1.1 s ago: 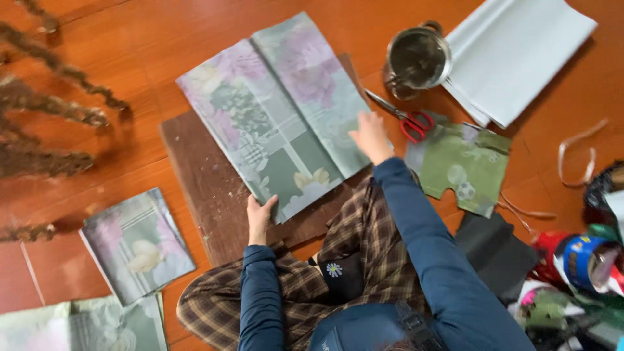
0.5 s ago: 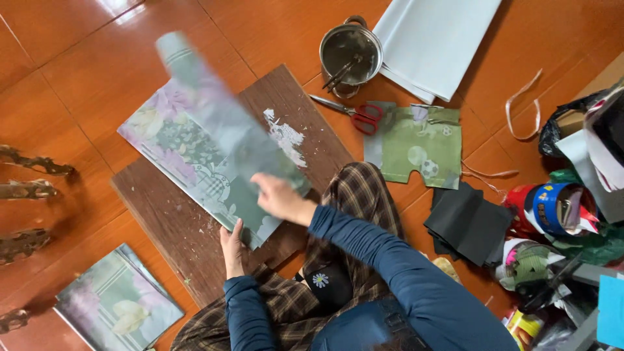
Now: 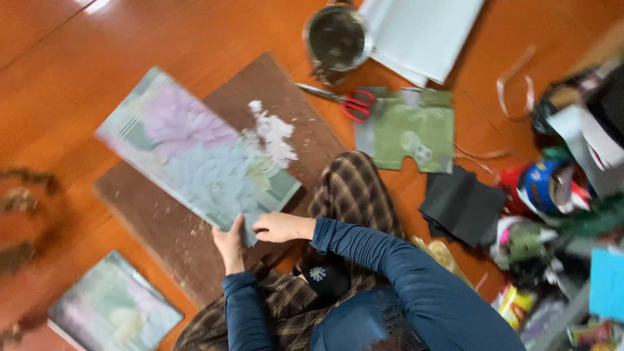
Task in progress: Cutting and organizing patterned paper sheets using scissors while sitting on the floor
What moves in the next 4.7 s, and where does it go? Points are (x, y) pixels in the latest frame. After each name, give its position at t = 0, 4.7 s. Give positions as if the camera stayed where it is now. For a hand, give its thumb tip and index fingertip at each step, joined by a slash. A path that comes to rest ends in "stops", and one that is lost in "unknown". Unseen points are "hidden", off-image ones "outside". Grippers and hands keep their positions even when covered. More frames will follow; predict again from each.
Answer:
large floral paper sheet: (197, 156) (133, 324)
green shorts-shaped paper cutout: (413, 129) (398, 124)
left hand: (241, 211)/(224, 213) (184, 332)/(175, 340)
right hand: (255, 234)/(261, 230) (413, 104)/(431, 75)

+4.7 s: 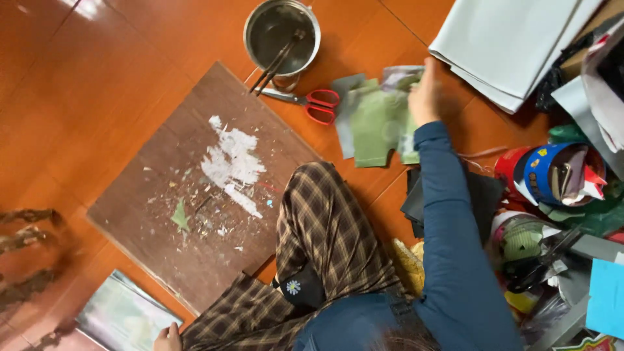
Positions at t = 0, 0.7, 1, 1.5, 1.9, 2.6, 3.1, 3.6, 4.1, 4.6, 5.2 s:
stack of folded floral sheets: hidden (132, 279) (132, 279) (150, 264) (156, 260) (144, 275) (141, 276) (148, 267) (152, 261) (144, 268) (138, 272)
green shorts-shaped paper cutout: (386, 119) (391, 157) stops
left hand: (175, 323)/(169, 329) (167, 340)/(165, 334) (184, 317)/(182, 315) (159, 287)/(154, 294) (166, 285)/(158, 294) (153, 300)/(147, 302) (151, 299)/(144, 302) (157, 292)/(151, 294) (164, 285)/(153, 292) (151, 295)/(148, 296) (145, 299)/(146, 299)
right hand: (407, 92)/(427, 60) (265, 233)/(257, 225) (289, 210)/(284, 199) (297, 213)/(298, 200) (299, 215)/(301, 202) (295, 217)/(297, 204) (292, 218)/(294, 205) stops

